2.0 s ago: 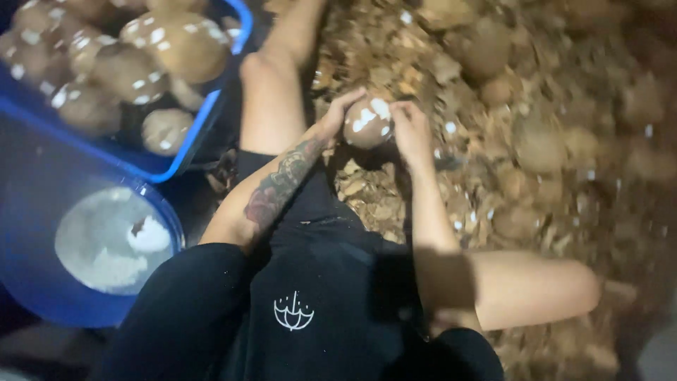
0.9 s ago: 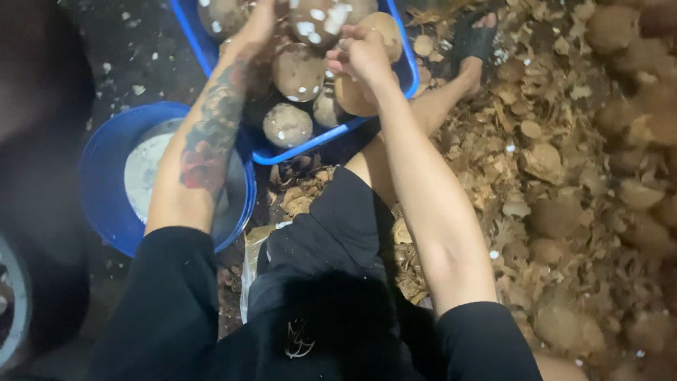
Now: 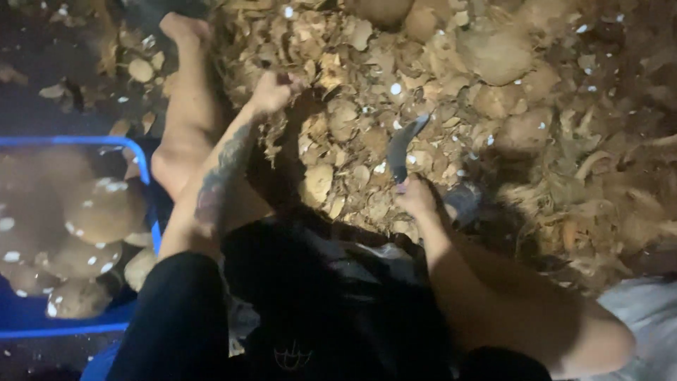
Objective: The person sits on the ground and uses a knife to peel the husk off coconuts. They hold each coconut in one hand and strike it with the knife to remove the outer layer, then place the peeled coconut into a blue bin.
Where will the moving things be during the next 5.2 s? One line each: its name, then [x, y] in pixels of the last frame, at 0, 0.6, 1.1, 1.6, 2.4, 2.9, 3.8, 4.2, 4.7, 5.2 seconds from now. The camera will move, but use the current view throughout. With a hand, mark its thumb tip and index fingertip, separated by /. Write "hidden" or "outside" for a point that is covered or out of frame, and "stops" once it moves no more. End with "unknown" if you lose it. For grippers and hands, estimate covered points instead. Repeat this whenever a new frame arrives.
curved knife with dark handle: [401, 151] [393, 169] [386, 161] [408, 134] [386, 179] [386, 181] outside [658, 183] [654, 174] [493, 299]
tan fibrous coconut: hidden outside [311, 28] [304, 109] [316, 155] [317, 153] [355, 191] [348, 171] [321, 155] [312, 154]
tuft of coconut husk: hidden hidden outside [356, 85] [348, 140] [354, 140] [655, 184] hidden hidden hidden
left hand: [294, 86]/[295, 88] [322, 20]/outside [316, 30]/[300, 15] [270, 72]/[307, 67] [303, 120]/[320, 123] [295, 130]/[319, 131] [348, 172]/[365, 172] [340, 145]/[355, 153] [307, 133]/[328, 134] [293, 125]/[317, 126]
right hand: [395, 198]/[402, 184] [380, 216]/[402, 193] [386, 195]/[399, 186] [386, 166]/[384, 179] [364, 234]/[367, 242] [364, 207]/[367, 211] [666, 187]/[662, 196] [624, 201]/[646, 200] [583, 172]/[600, 175] [355, 266]/[364, 267]

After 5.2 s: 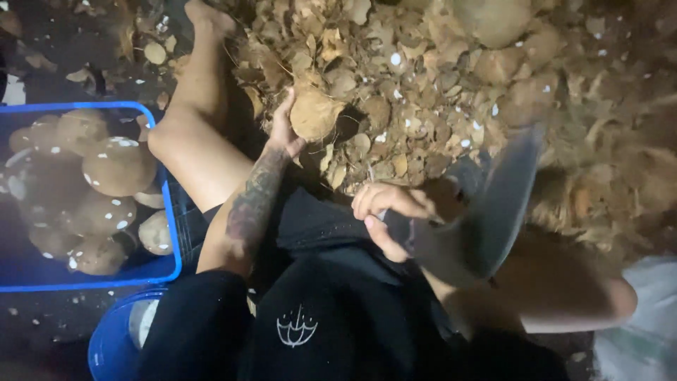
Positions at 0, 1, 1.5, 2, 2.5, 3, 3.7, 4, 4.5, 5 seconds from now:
curved knife with dark handle: [481, 228] [432, 201] [448, 202] [402, 204] [399, 131] [350, 158] [450, 262] [371, 146] [364, 171] [340, 152]
left hand: [295, 82]/[319, 89] [295, 91]/[315, 96] [292, 90]/[313, 92] [305, 92]/[323, 96] [290, 85]/[311, 89] [310, 96]/[325, 101] [302, 89]/[322, 94] [291, 92]/[320, 96] [281, 88]/[307, 86] [301, 95]/[318, 97]
right hand: [347, 201]/[357, 203] [352, 202]/[355, 209] [358, 203]/[365, 205] [351, 209]/[356, 209] [366, 194]/[370, 201] [342, 212]/[350, 222] [359, 198]/[362, 204] [364, 195]/[368, 198] [356, 199]/[357, 200] [350, 195]/[354, 205]

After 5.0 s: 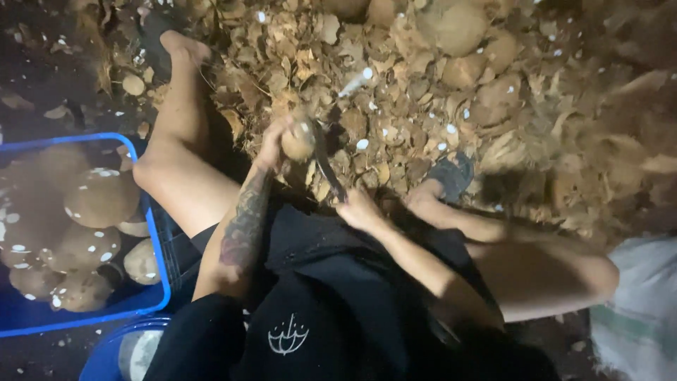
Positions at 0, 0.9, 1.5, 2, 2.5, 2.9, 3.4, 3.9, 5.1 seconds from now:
curved knife with dark handle: [326, 164] [401, 114] [368, 149] [340, 160] [332, 165] [398, 224] [455, 266] [385, 138] [333, 169]
tan fibrous coconut: [299, 140] [281, 131] [286, 126] [289, 137] [289, 131] [294, 136] [292, 141] [287, 136] [295, 135]
left hand: [282, 113]/[299, 114] [260, 112]/[281, 111] [262, 109]/[288, 109] [265, 107]/[292, 109] [270, 114]/[289, 111] [278, 116]/[301, 122] [278, 119]/[297, 123] [271, 115]/[294, 117] [274, 108]/[289, 108]
right hand: [340, 205]/[345, 214] [363, 201]/[367, 208] [355, 190]/[360, 199] [345, 206]/[350, 211] [342, 210]/[345, 214] [319, 181]/[327, 183] [353, 206]/[355, 203] [356, 198]/[365, 204] [341, 211]/[345, 214]

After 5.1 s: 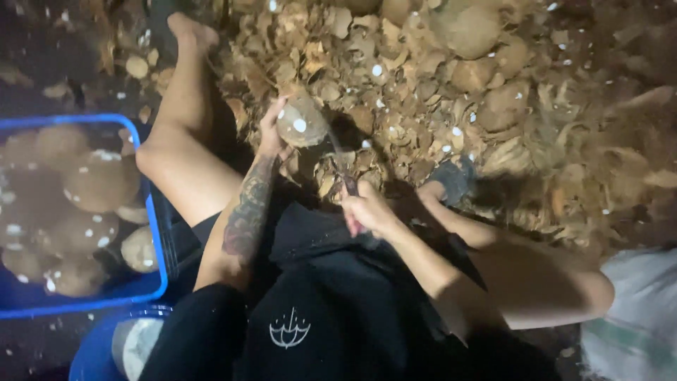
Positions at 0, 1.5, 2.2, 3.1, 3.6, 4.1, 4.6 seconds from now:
curved knife with dark handle: [341, 161] [374, 159] [326, 166] [391, 154] [354, 148] [361, 142] [352, 175]
tan fibrous coconut: [301, 123] [299, 127] [306, 142] [303, 122] [305, 126] [301, 110] [286, 116]
left hand: [283, 93]/[298, 95] [287, 94]/[306, 104] [303, 120]/[308, 108] [291, 92]/[306, 94] [297, 104]/[311, 108] [273, 89]/[299, 88] [270, 87]/[292, 92]
right hand: [345, 204]/[348, 207] [357, 204]/[361, 205] [356, 219]/[362, 206] [363, 188]/[368, 195] [349, 192]/[356, 191] [354, 193]/[357, 195] [350, 200]/[352, 207]

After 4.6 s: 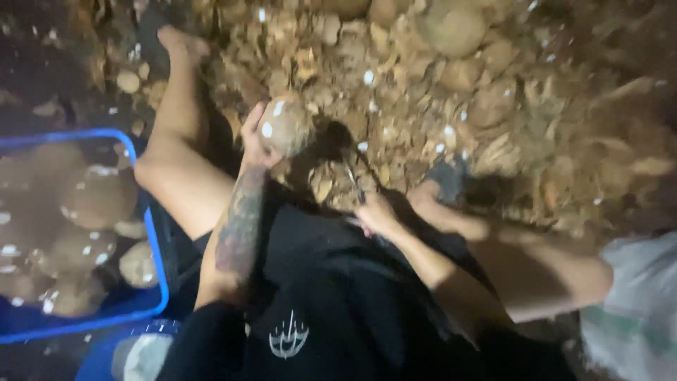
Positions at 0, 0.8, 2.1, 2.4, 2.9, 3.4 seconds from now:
curved knife with dark handle: [354, 180] [453, 186] [334, 168] [387, 138] [377, 165] [354, 160]
tan fibrous coconut: [286, 126] [298, 133] [301, 138] [299, 137] [303, 139] [307, 141]
left hand: [269, 99]/[291, 103] [292, 104]/[306, 114] [291, 109]/[305, 114] [287, 108]/[305, 115] [289, 111]/[307, 118] [300, 115]/[316, 126]
right hand: [354, 205]/[356, 212] [357, 192]/[362, 190] [337, 201]/[340, 202] [364, 194]/[365, 206] [360, 201]/[364, 205] [354, 220]/[363, 228]

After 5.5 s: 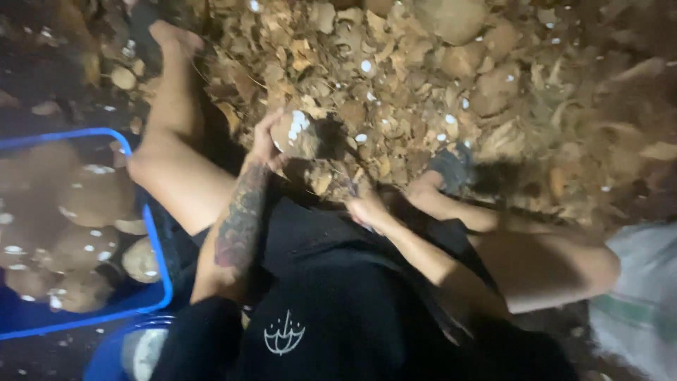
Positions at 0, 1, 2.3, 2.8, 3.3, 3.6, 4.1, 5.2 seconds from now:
curved knife with dark handle: [347, 178] [335, 161] [345, 167] [355, 179] [323, 151] [319, 151] [444, 143] [335, 170]
tan fibrous coconut: [296, 134] [295, 133] [296, 132] [290, 130] [298, 126] [293, 119] [298, 138] [298, 123]
left hand: [279, 107]/[297, 115] [284, 115]/[300, 123] [279, 107]/[298, 108] [265, 107]/[290, 104] [294, 111]/[294, 102] [283, 107]/[294, 94] [278, 105]/[299, 100] [279, 101]/[301, 100]
right hand: [340, 195]/[346, 203] [339, 195]/[344, 190] [349, 207]/[354, 213] [353, 207]/[360, 215] [333, 195]/[334, 191] [333, 197]/[333, 194] [376, 216]/[384, 211] [341, 225]/[345, 225]

